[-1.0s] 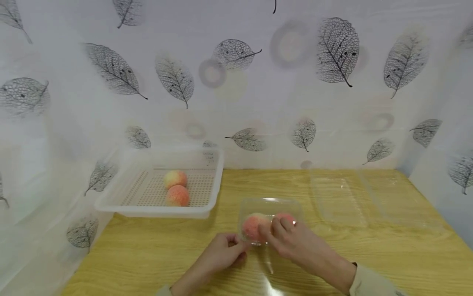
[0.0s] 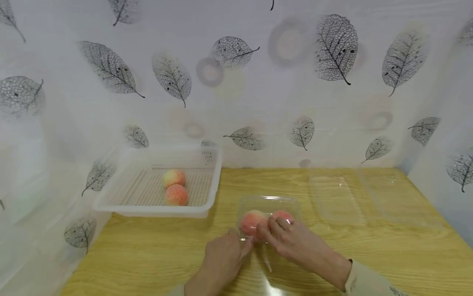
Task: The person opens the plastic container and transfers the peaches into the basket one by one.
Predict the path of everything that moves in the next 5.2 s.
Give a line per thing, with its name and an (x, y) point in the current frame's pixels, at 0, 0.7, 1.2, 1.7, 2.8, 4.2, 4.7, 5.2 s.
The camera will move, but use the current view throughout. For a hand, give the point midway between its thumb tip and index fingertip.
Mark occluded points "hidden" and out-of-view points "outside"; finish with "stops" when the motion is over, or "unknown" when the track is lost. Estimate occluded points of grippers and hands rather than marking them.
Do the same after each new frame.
clear plastic clamshell container: (268, 220) (272, 218) (272, 218) (271, 219) (273, 226) (277, 220) (278, 219) (268, 218)
left hand: (244, 245) (241, 241) (253, 236) (254, 235) (241, 248) (248, 248) (249, 250) (242, 250)
right hand: (272, 228) (267, 232) (272, 235) (272, 232) (286, 210) (303, 185) (304, 179) (298, 181)

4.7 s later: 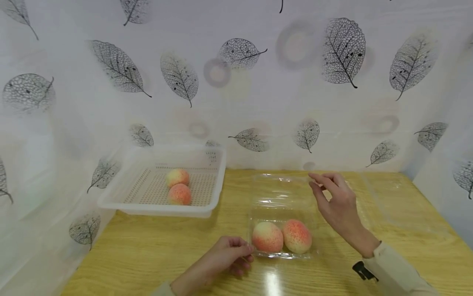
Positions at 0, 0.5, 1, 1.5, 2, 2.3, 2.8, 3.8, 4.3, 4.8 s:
clear plastic clamshell container: (282, 220) (273, 220) stops
left hand: (253, 252) (246, 251) stops
right hand: (310, 182) (303, 184) (304, 192) (300, 197) (301, 196) (303, 198) (298, 198) (295, 202) stops

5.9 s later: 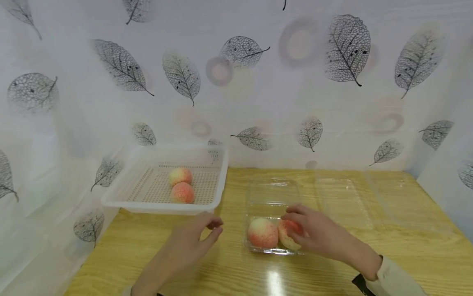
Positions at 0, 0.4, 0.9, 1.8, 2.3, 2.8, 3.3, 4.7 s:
red and yellow peach: (291, 234) (291, 232) (289, 230) (288, 227) (290, 219) (295, 209) (294, 206) (255, 173)
left hand: (221, 229) (175, 209) (173, 207) (170, 208) (168, 209) (170, 207) (172, 206) (165, 210)
right hand: (285, 226) (285, 234) (283, 234) (283, 231) (287, 222) (289, 212) (288, 208) (249, 175)

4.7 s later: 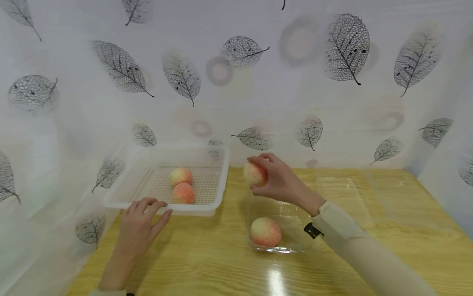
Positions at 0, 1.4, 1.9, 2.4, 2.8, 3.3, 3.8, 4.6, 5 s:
red and yellow peach: (256, 173) (225, 175) (215, 175) (206, 165) (204, 164) (204, 164) (205, 171) (207, 178) (207, 180)
right hand: (250, 175) (217, 176) (208, 176) (199, 166) (197, 164) (199, 164) (200, 173) (201, 179) (201, 182)

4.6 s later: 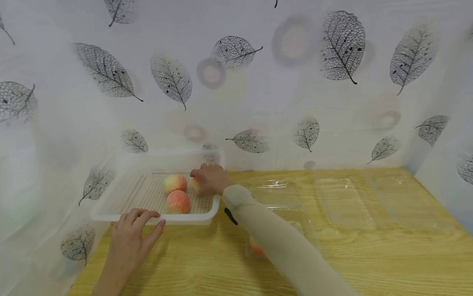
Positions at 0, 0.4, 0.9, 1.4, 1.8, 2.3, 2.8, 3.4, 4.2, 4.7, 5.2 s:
right hand: (195, 186) (195, 188) (193, 184) (193, 184) (202, 179) (210, 177) (215, 185) (224, 190) (231, 204) (239, 210) (251, 217)

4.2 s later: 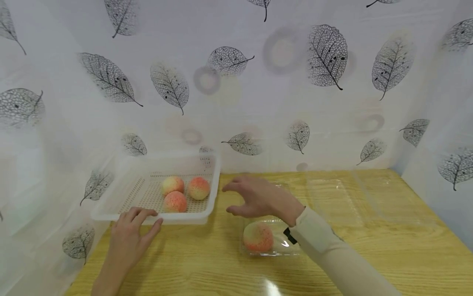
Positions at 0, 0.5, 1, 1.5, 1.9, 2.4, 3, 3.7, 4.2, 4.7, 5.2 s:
red and yellow peach: (258, 237) (258, 237) (258, 237) (258, 237) (263, 234) (265, 231) (265, 231) (263, 232) (261, 231) (260, 227) (254, 211)
right hand: (225, 202) (232, 207) (244, 214) (254, 235) (258, 234) (259, 232) (259, 232) (257, 232) (255, 233) (255, 228) (247, 215)

